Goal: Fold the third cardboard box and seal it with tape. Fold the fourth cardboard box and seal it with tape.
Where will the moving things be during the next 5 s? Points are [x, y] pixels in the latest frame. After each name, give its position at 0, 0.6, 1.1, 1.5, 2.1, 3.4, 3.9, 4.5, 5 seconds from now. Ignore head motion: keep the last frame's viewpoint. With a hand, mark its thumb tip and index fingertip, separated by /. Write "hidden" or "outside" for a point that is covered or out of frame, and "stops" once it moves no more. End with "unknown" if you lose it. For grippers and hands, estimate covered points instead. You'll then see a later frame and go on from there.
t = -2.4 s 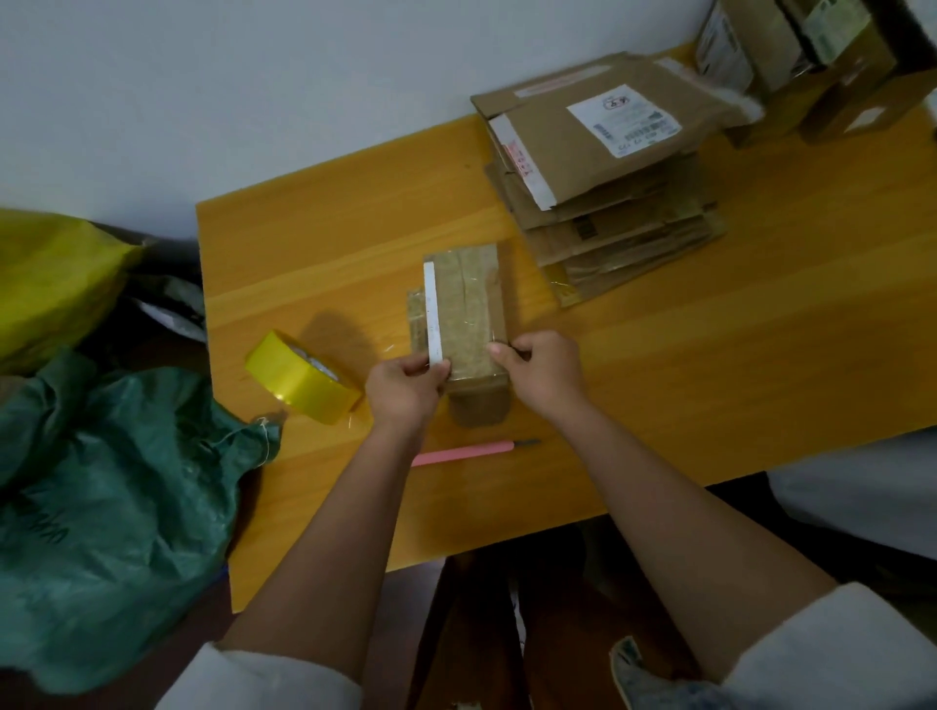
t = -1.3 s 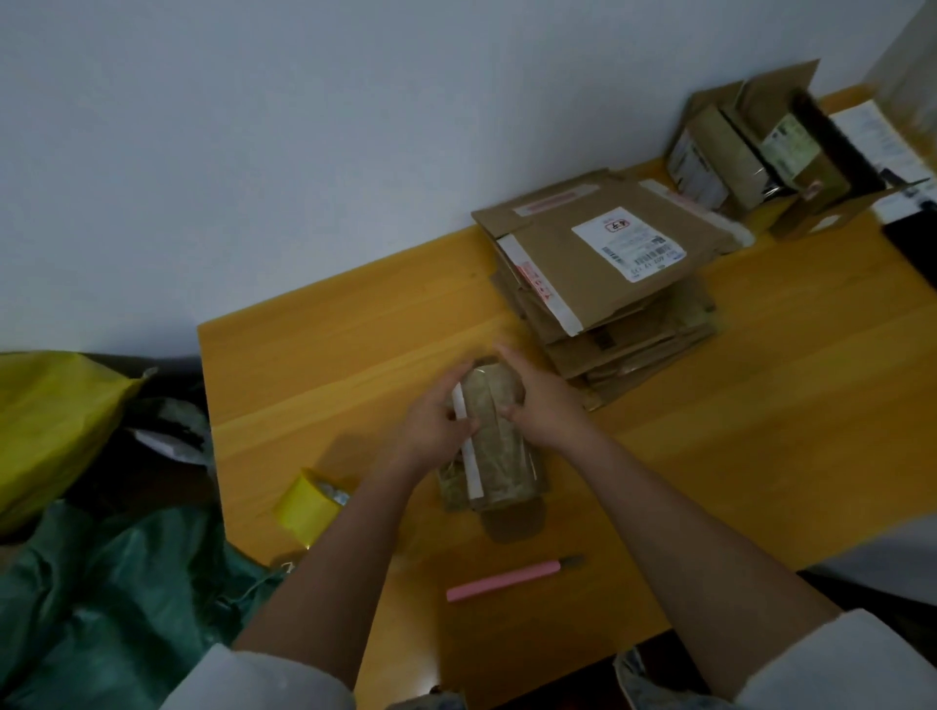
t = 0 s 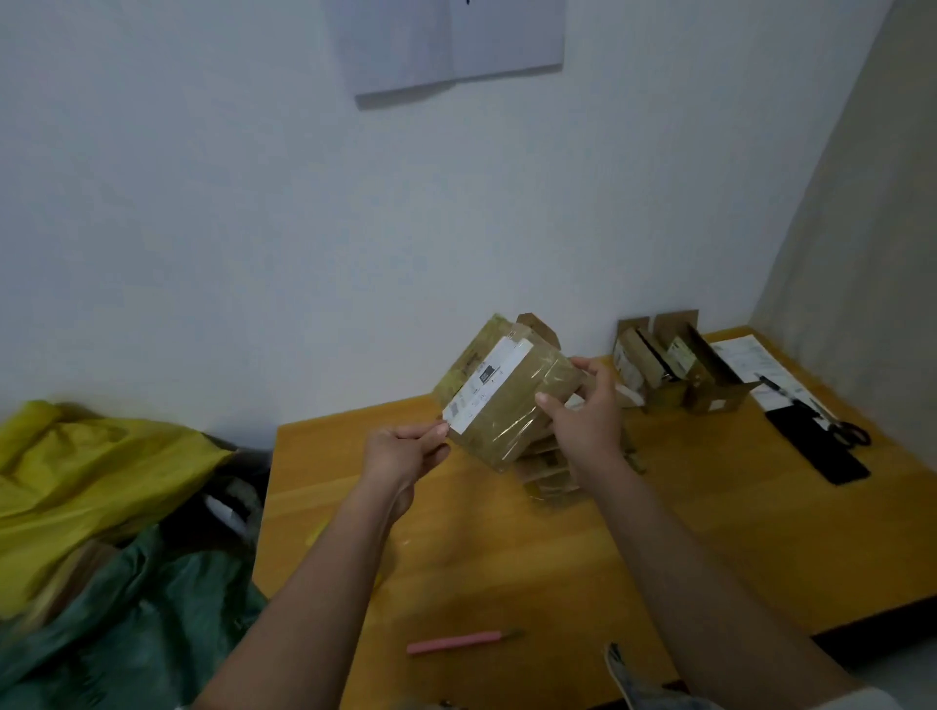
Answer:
small cardboard box with white shipping label: [505, 389] [566, 391] [600, 380] [592, 369] [701, 443] [730, 417] stops
cardboard box with red-printed white tape: [627, 398] [627, 398] [627, 398] [627, 398] [627, 398] [627, 398] [589, 342] [513, 350] [521, 415]
left hand: [446, 433]/[448, 430] [502, 432]/[500, 426] [534, 414]/[532, 416] [530, 372]/[525, 370] [669, 409]/[679, 407] [599, 390]/[600, 376] [532, 435]/[529, 428] [444, 355]/[421, 349] [471, 410]/[478, 415]
right hand: [540, 393]/[570, 359] [642, 401]/[663, 398] [672, 392]/[693, 392] [636, 420]/[633, 381] [743, 482]/[754, 445] [719, 397]/[709, 372] [615, 402]/[625, 399] [608, 392]/[604, 384] [609, 423]/[610, 407]

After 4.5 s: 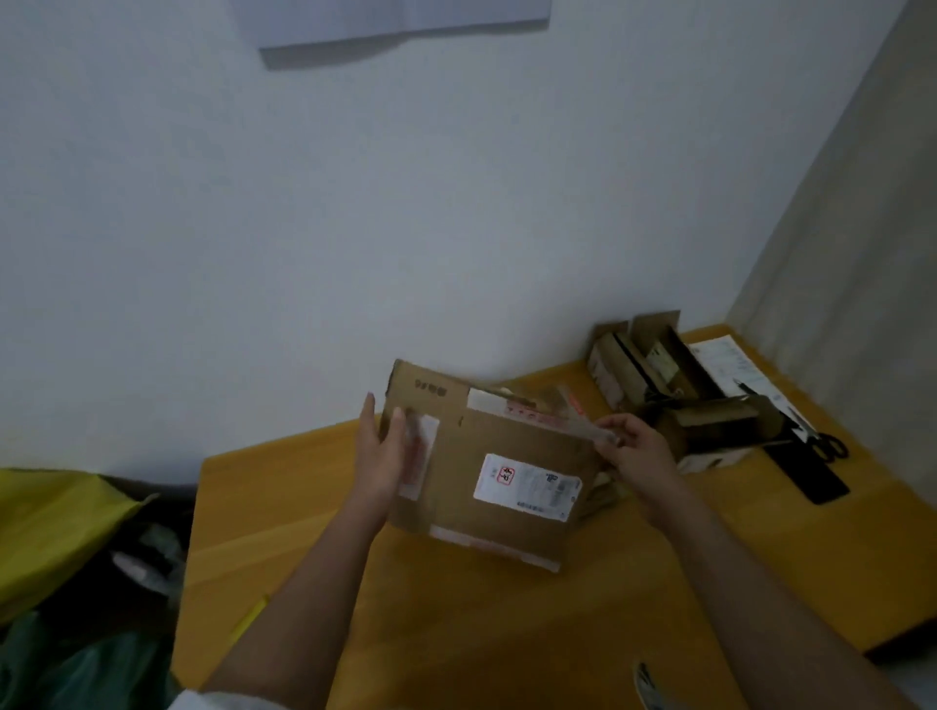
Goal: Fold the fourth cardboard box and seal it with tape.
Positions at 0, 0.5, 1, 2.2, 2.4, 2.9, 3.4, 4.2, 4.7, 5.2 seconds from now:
cardboard box with red-printed white tape: [495, 466] [512, 533] [541, 568] [550, 594] [550, 594] [561, 592] [587, 587] [582, 584] [561, 594] [553, 593]
left hand: [399, 403]/[370, 388] [434, 475]/[443, 477] [503, 556]/[474, 532] [500, 613]/[530, 582] [537, 612]/[530, 571] [528, 586]/[528, 553] [552, 575]/[553, 541] [546, 568]/[544, 532] [529, 580]/[519, 540] [528, 577]/[496, 542]
right hand: [596, 440]/[592, 430] [601, 488]/[600, 463] [633, 580]/[638, 554] [633, 595]/[650, 585] [634, 586]/[648, 584] [642, 590]/[663, 600] [669, 585]/[670, 525] [665, 584]/[667, 525] [645, 592]/[649, 535] [648, 589]/[655, 531]

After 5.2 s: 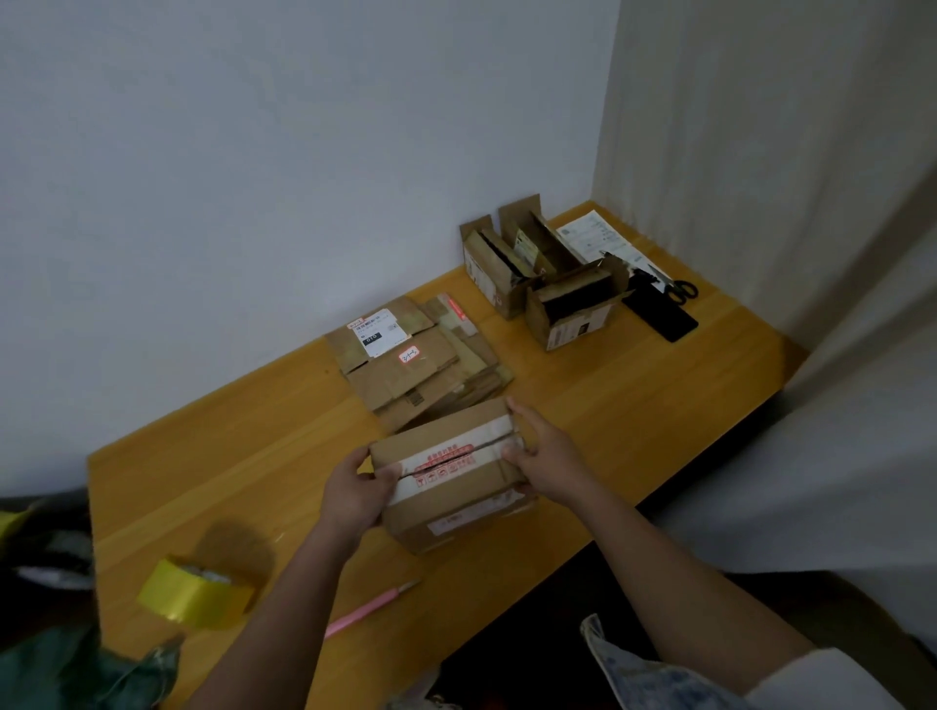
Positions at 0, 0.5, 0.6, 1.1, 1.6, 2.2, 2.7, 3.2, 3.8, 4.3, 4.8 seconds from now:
yellow packing tape roll: [195, 593] [195, 593] [195, 593] [195, 593] [183, 594] [188, 607] [85, 578] [233, 547] [283, 501] [306, 503] [312, 493]
left hand: [399, 461]/[373, 443] [387, 474]/[375, 477] [383, 472]/[375, 480] [246, 555]/[254, 542] [182, 600]/[175, 602] [215, 622]/[219, 613] [94, 554]/[106, 560] [189, 523]/[166, 546] [271, 419]/[250, 468] [371, 450]/[334, 449] [399, 430]/[392, 439]
right hand: [502, 440]/[505, 391] [499, 442]/[505, 404] [502, 439]/[505, 402] [430, 467]/[408, 439] [268, 597]/[258, 579] [272, 611]/[275, 585] [194, 562]/[200, 575] [257, 494]/[266, 504] [407, 414]/[404, 431] [507, 420]/[512, 414] [530, 402]/[534, 410]

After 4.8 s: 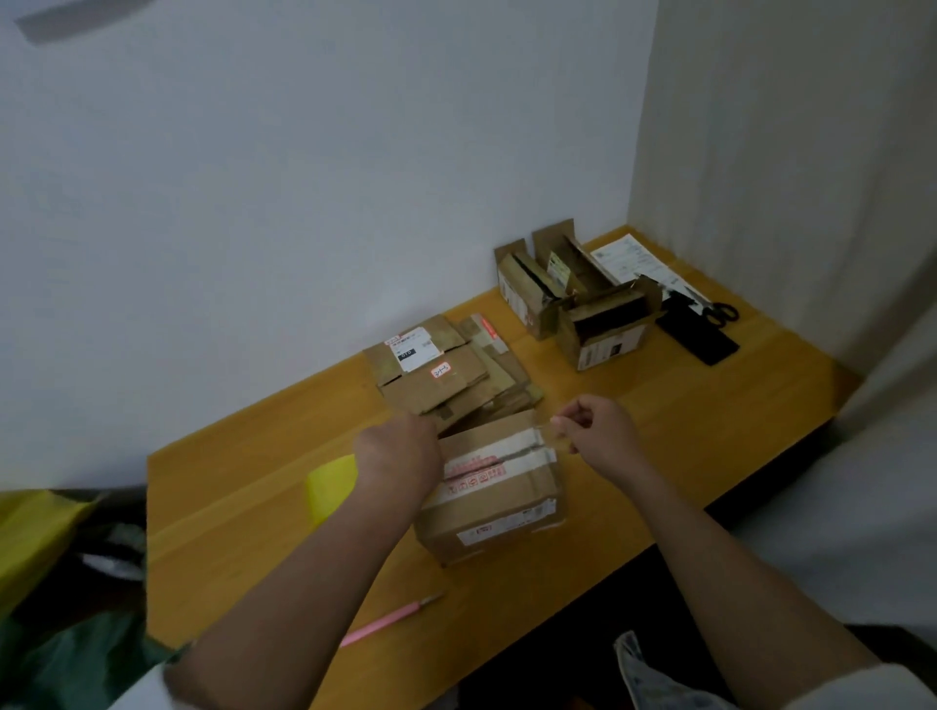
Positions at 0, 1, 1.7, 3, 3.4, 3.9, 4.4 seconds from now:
cardboard box with red-printed white tape: [490, 486] [490, 486] [485, 486] [477, 480] [481, 474] [496, 469] [515, 476]
yellow packing tape roll: [343, 490] [355, 476] [373, 475] [371, 533] [370, 541] [365, 569] [387, 563]
left hand: [427, 435]/[420, 444] [435, 436]/[432, 454] [452, 427]/[416, 444] [408, 486]/[372, 519] [410, 485]/[388, 495] [411, 522]/[412, 511] [411, 540]/[433, 525]
right hand: [555, 416]/[559, 424] [563, 438]/[567, 441] [523, 453]/[517, 430] [496, 473]/[503, 434] [400, 517]/[454, 451] [435, 522]/[466, 452] [447, 531]/[473, 472]

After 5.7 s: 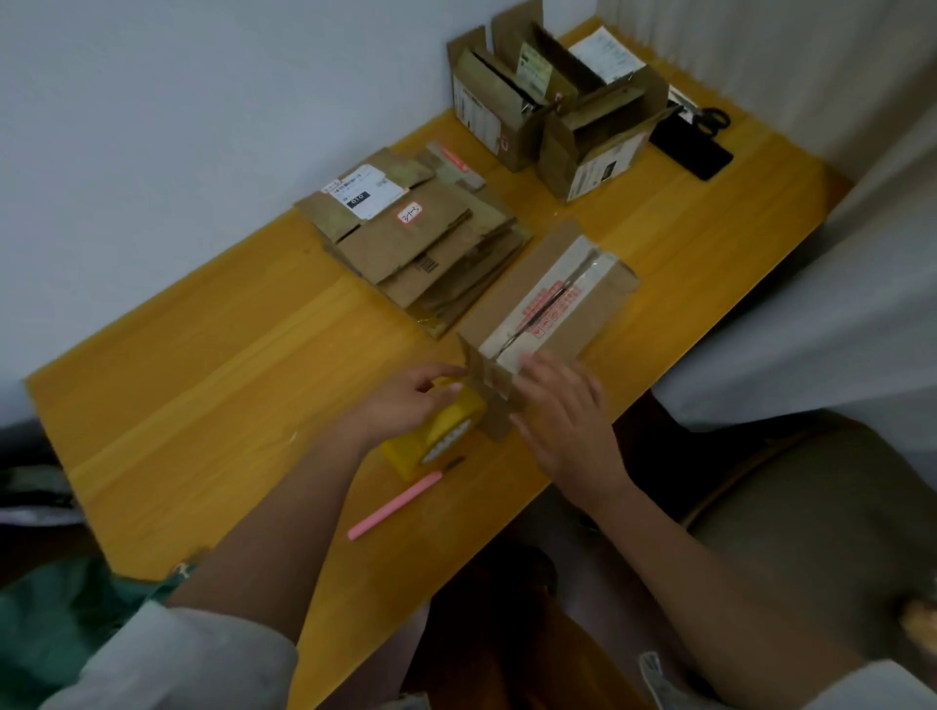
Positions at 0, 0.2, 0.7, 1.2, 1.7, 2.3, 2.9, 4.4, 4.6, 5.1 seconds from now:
yellow packing tape roll: [435, 430] [437, 427] [435, 429] [430, 440] [433, 441] [435, 439] [356, 451] [232, 383] [244, 377] [266, 362]
pink utility knife: [403, 501] [403, 501] [416, 514] [546, 495] [518, 439] [517, 414] [433, 467] [376, 455] stops
left hand: [462, 379]/[473, 370] [464, 378]/[469, 366] [460, 378]/[465, 365] [447, 389]/[460, 375] [446, 379]/[451, 380] [450, 381]/[453, 378] [366, 406]/[366, 399] [225, 402]/[233, 348] [247, 385]/[263, 329] [287, 376]/[293, 322]
right hand: [513, 412]/[515, 377] [475, 511]/[465, 501] [455, 493]/[454, 488] [512, 455]/[508, 440] [495, 412]/[491, 402] [484, 394]/[485, 388] [427, 442]/[413, 425] [328, 354]/[341, 377] [334, 366]/[354, 382] [359, 345]/[361, 346]

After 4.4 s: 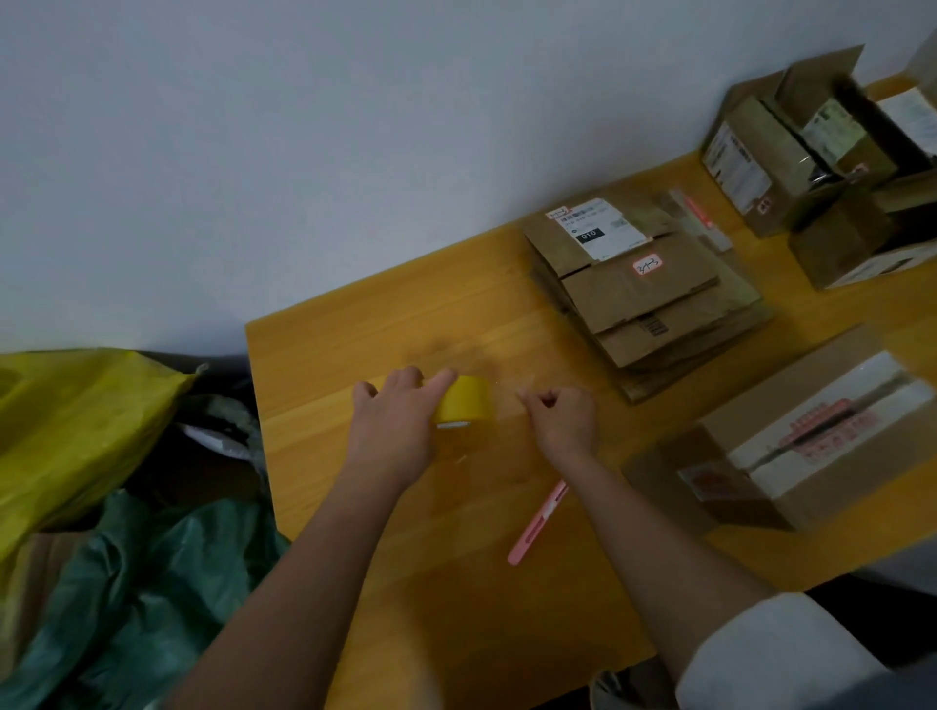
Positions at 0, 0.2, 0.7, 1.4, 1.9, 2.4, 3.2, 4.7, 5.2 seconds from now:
cardboard box with red-printed white tape: [798, 435] [798, 435] [798, 435] [806, 466] [807, 473] [805, 469] [803, 464] [864, 448] [860, 421]
yellow packing tape roll: [447, 403] [455, 398] [476, 387] [500, 401] stops
left hand: [429, 415]/[452, 364] [448, 401]/[479, 351] [487, 404]/[503, 349] [770, 514]/[816, 473] [822, 546]/[824, 489] [867, 573]/[834, 493] [854, 560]/[827, 478] [883, 408]/[896, 385] [921, 508]/[936, 446]
right hand: [521, 389]/[526, 414] [518, 399]/[531, 420] [565, 394]/[569, 396] [901, 478]/[865, 452] [827, 547]/[859, 457] [823, 543]/[844, 453] [816, 543]/[844, 447] outside outside

